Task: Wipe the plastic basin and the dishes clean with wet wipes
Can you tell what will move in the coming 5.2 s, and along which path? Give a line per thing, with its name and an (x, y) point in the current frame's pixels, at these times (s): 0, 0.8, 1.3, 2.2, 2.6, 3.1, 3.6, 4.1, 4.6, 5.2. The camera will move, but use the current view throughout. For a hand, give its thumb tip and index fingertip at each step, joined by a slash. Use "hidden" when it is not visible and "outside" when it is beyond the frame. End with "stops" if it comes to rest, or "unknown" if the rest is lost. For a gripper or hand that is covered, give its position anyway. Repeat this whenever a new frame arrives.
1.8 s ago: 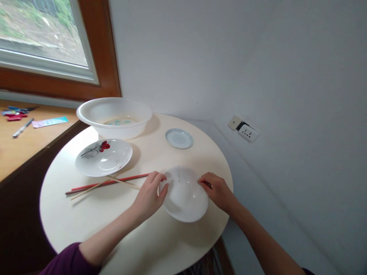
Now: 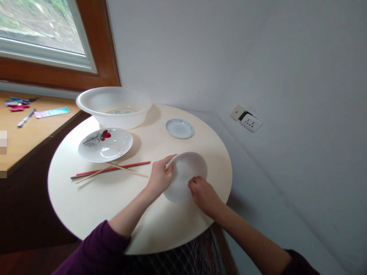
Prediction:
crumpled white wet wipe: hidden hidden hidden hidden hidden hidden hidden (217, 194) (233, 189) (206, 188)
left hand: (171, 165)/(179, 157) (169, 164)/(178, 155) (168, 159)/(177, 153) (169, 173)/(176, 155) (170, 173)/(177, 155) (171, 175)/(180, 157) (172, 174)/(180, 156) (167, 172)/(172, 161) (169, 162)/(174, 161) (168, 179)/(176, 158)
right hand: (189, 190)/(183, 195) (174, 190)/(174, 194) (195, 184)/(194, 185) (193, 195)/(187, 196) (190, 194)/(183, 197) (192, 186)/(187, 191) (190, 186)/(187, 190) (218, 187)/(215, 186) (237, 186)/(232, 182) (185, 163)/(179, 166)

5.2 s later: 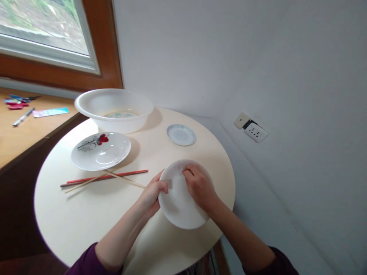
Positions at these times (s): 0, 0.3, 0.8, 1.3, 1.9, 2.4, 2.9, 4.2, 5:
plain white bowl: (185, 195) (181, 180) (177, 169) (178, 170) (179, 169) (182, 175) (181, 183) (178, 197) (179, 197)
crumpled white wet wipe: (209, 207) (190, 206) (160, 204) (159, 223) (215, 209) (226, 196) (220, 188) (206, 187) (185, 188)
left hand: (168, 193)/(178, 169) (167, 174)/(168, 163) (158, 166)/(170, 163) (159, 165)/(170, 161) (162, 170)/(166, 164) (168, 174)/(169, 164) (166, 175)/(166, 164) (166, 180)/(162, 178) (183, 229)/(181, 203)
right hand: (186, 175)/(180, 177) (217, 186)/(215, 184) (164, 213)/(155, 205) (162, 216)/(157, 210) (215, 207)/(212, 196) (223, 198)/(225, 187) (217, 186)/(218, 179) (212, 179)/(203, 183) (189, 190)/(188, 191)

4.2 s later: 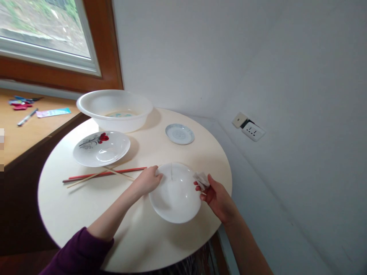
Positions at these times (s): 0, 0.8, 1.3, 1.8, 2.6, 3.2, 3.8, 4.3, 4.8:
plain white bowl: (175, 192) (176, 193) (181, 195) (181, 193) (182, 192) (181, 189) stops
crumpled white wet wipe: (202, 182) (182, 184) (187, 194) (185, 188) (190, 194) (190, 195) (187, 191) (182, 178) (182, 169)
left hand: (164, 177)/(160, 175) (180, 222)/(178, 199) (177, 218)/(180, 206) (179, 214)/(180, 208) (181, 217)/(181, 214) (181, 213)/(180, 211) (178, 208)/(179, 206) (176, 205)/(175, 203) (176, 205)/(176, 201)
right hand: (207, 174)/(199, 178) (186, 186)/(185, 188) (189, 196)/(187, 197) (190, 192)/(189, 194) (190, 192)/(190, 193) (192, 191)/(191, 194) (188, 188)/(187, 189) (185, 182)/(184, 183) (186, 175)/(180, 167)

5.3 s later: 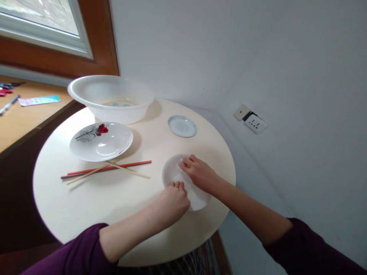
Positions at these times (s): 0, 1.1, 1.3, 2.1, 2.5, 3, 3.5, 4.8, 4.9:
crumpled white wet wipe: (181, 164) (177, 167) (179, 161) (185, 160) (183, 157) (187, 161) (191, 167) (176, 200) (172, 206)
left hand: (183, 198)/(184, 194) (183, 199)/(182, 195) (184, 201)/(183, 195) (182, 200)/(183, 195) (180, 199)/(180, 196) (178, 198)/(177, 197) (159, 182)/(155, 194) (162, 187)/(160, 178) (161, 187)/(159, 179)
right hand: (186, 170)/(182, 169) (186, 171)/(177, 174) (185, 168)/(175, 161) (190, 162)/(181, 157) (187, 160)/(178, 154) (198, 163)/(188, 159) (193, 175)/(189, 173) (184, 206)/(171, 210) (181, 211)/(166, 208)

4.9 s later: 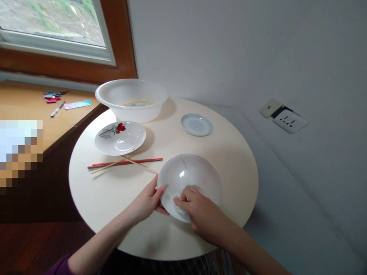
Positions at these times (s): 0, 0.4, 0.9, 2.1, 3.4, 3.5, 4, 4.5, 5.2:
plain white bowl: (190, 187) (192, 190) (192, 193) (193, 191) (193, 189) (193, 188) (193, 191) stops
crumpled white wet wipe: (180, 205) (177, 211) (171, 198) (176, 192) (188, 191) (192, 190) (209, 186) (234, 189) (231, 190)
left hand: (169, 185)/(169, 176) (171, 186)/(170, 182) (173, 186)/(171, 188) (173, 187)/(171, 190) (175, 188)/(171, 193) (175, 188)/(171, 195) (177, 190)/(170, 204) (177, 188)/(167, 205) (166, 181)/(152, 194)
right hand: (189, 212)/(174, 206) (182, 212)/(171, 207) (177, 208)/(170, 201) (181, 197)/(177, 190) (187, 200)/(175, 196) (189, 197)/(182, 195) (208, 193)/(203, 187) (234, 194)/(228, 187) (227, 198)/(218, 188)

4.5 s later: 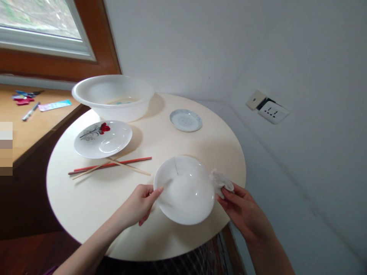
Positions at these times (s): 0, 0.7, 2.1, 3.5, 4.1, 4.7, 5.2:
crumpled white wet wipe: (221, 183) (217, 184) (195, 213) (196, 221) (188, 217) (214, 192) (240, 188)
left hand: (165, 187)/(156, 205) (153, 181)/(139, 195) (173, 193)/(166, 174) (174, 197)/(170, 176) (173, 198)/(170, 176) (173, 193)/(170, 180) (166, 198)/(169, 191)
right hand: (221, 188)/(216, 181) (213, 192)/(205, 183) (208, 221)/(193, 203) (208, 220)/(193, 205) (200, 216)/(186, 205) (219, 197)/(206, 182) (238, 193)/(238, 186)

